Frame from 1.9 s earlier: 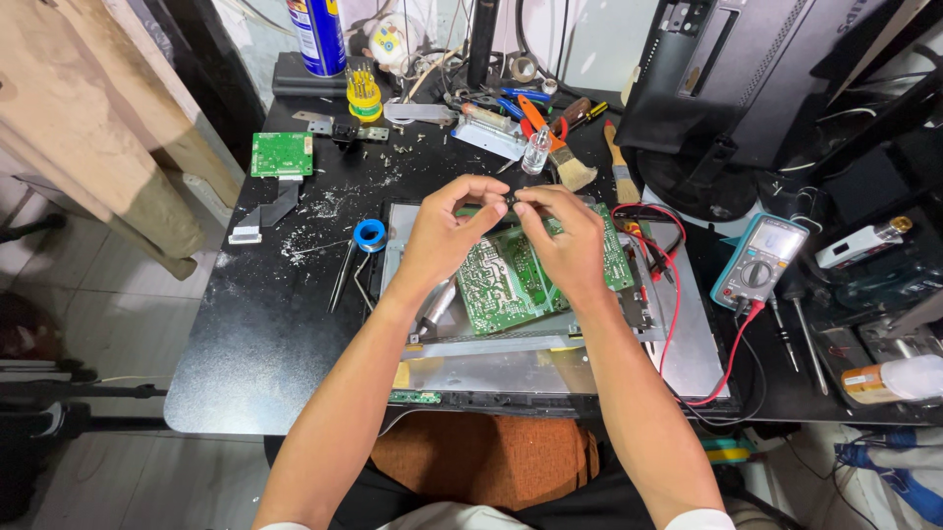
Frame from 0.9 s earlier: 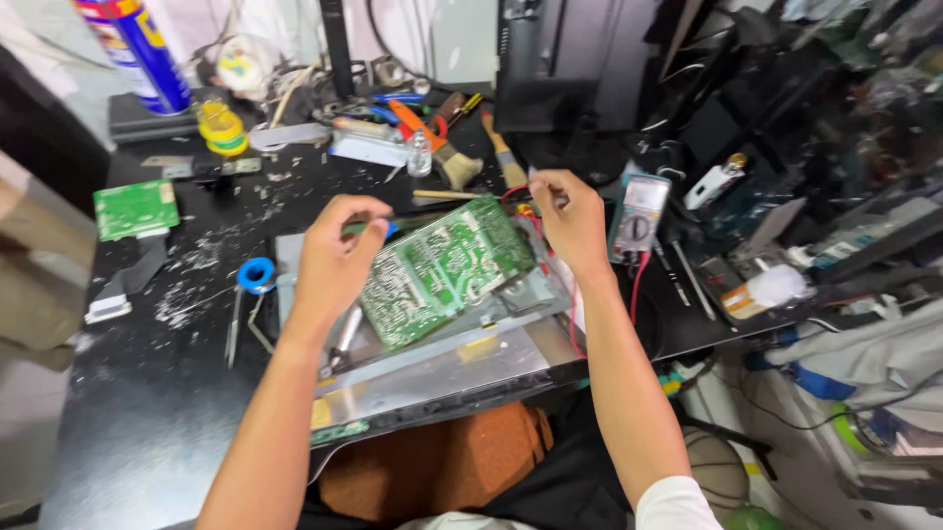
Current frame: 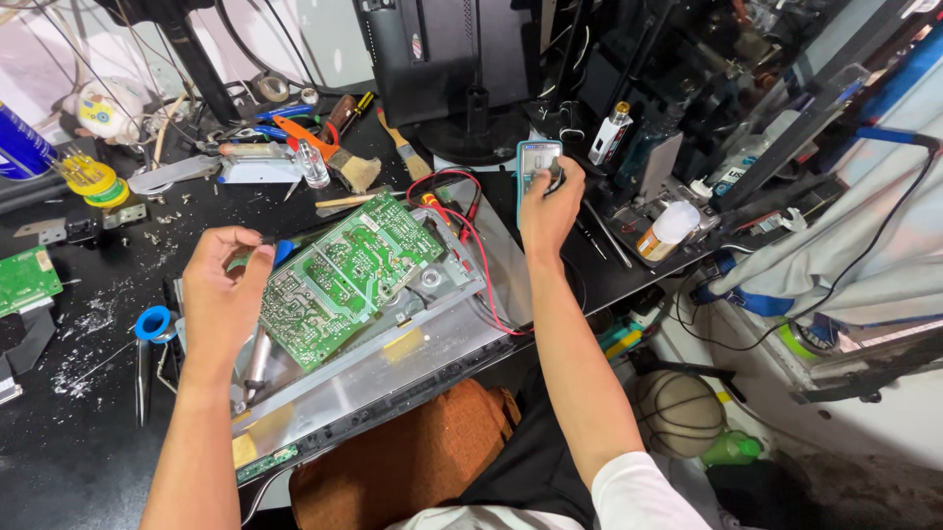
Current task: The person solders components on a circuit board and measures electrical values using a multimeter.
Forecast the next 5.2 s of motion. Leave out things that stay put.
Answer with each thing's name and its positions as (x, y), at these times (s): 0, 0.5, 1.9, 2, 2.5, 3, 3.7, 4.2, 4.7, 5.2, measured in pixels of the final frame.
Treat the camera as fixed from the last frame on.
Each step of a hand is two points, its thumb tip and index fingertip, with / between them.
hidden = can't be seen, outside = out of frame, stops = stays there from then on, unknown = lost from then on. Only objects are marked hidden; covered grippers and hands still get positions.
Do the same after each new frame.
red and black multimeter probes: (457, 221) (457, 221) (457, 221) (457, 221) (457, 221) (457, 221) (457, 221) (477, 206) (477, 179) (477, 176)
right hand: (543, 171)/(562, 157) (556, 172)/(560, 160) (553, 176)/(557, 162) (552, 175)/(558, 160) (552, 175)/(557, 159) (538, 163)/(554, 148) (464, 200)/(462, 183) (475, 207)/(483, 195) (476, 189)/(475, 180) (482, 197)/(485, 176)

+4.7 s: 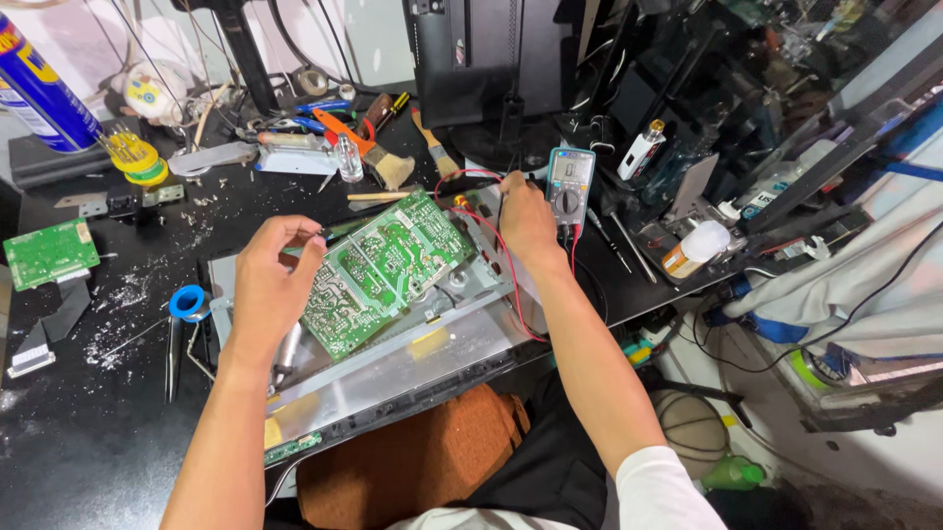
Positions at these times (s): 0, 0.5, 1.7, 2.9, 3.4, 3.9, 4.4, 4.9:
red and black multimeter probes: (507, 185) (506, 183) (312, 208) (314, 206) (302, 198) (330, 215) (303, 204) (318, 209)
left hand: (321, 239)/(314, 228) (321, 240)/(316, 229) (269, 228)/(282, 217) (294, 230)/(291, 244) (275, 222)/(282, 244) (296, 233)/(296, 250) (278, 227)/(292, 249) (276, 227)/(285, 246)
right hand: (507, 196)/(507, 186) (511, 204)/(516, 183) (317, 186)/(308, 178) (334, 192)/(381, 170) (334, 193)/(360, 185) (335, 207)/(319, 199) (314, 191)/(297, 191) (318, 206)/(306, 199)

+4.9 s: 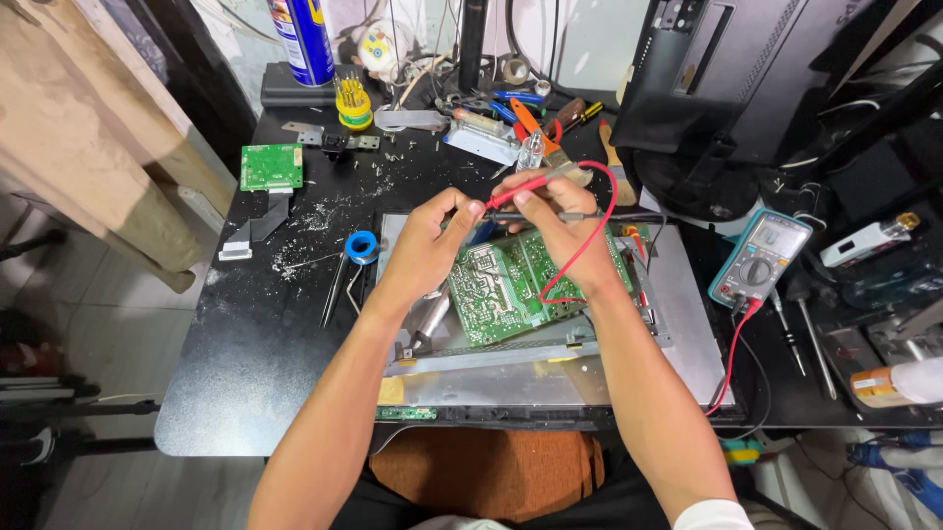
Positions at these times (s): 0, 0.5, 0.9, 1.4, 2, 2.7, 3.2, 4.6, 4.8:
small black electronic component: hidden hidden (463, 188) (472, 199) (519, 231) (564, 262) hidden (559, 262) (560, 263)
red and black multimeter probes: (526, 200) (533, 194) (531, 194) (543, 203) (624, 286) (625, 268) (622, 261) (618, 277) (618, 281)
left hand: (477, 205)/(474, 224) (467, 197)/(487, 188) (466, 199)/(466, 180) (474, 209)/(480, 194) (578, 294)/(582, 289) (564, 271)/(564, 256) (551, 261)/(557, 238) (559, 273)/(563, 254) (561, 274)/(563, 254)
right hand: (520, 195)/(510, 185) (535, 188)/(523, 175) (538, 187)/(529, 172) (543, 199)/(529, 184) (641, 280)/(630, 261) (631, 267)/(624, 252) (629, 258)/(623, 245) (619, 274)/(616, 262) (622, 275)/(618, 264)

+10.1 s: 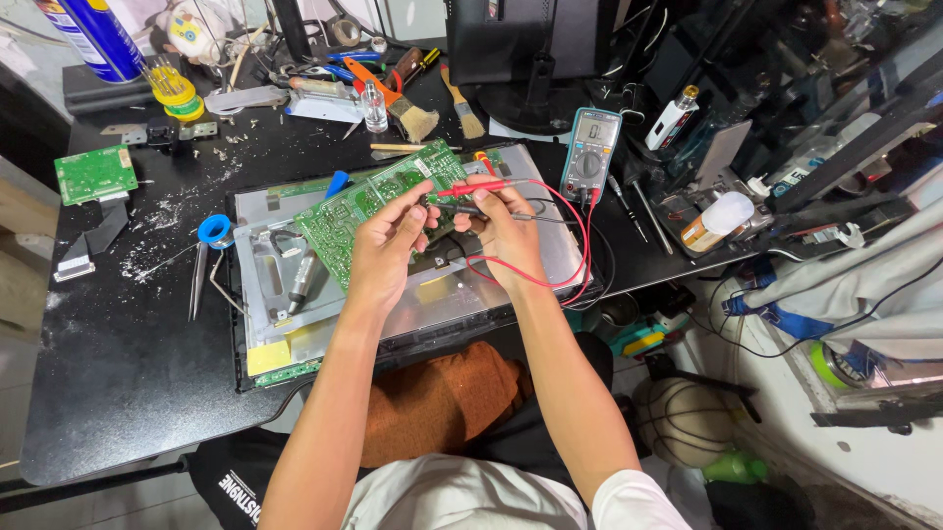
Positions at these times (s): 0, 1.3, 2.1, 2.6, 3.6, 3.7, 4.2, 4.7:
left hand: (423, 211)/(429, 185) (423, 209)/(428, 184) (421, 208)/(428, 183) (422, 209)/(430, 185) (416, 207)/(426, 187) (417, 208)/(428, 188) (414, 207)/(418, 196) (421, 214)/(416, 208)

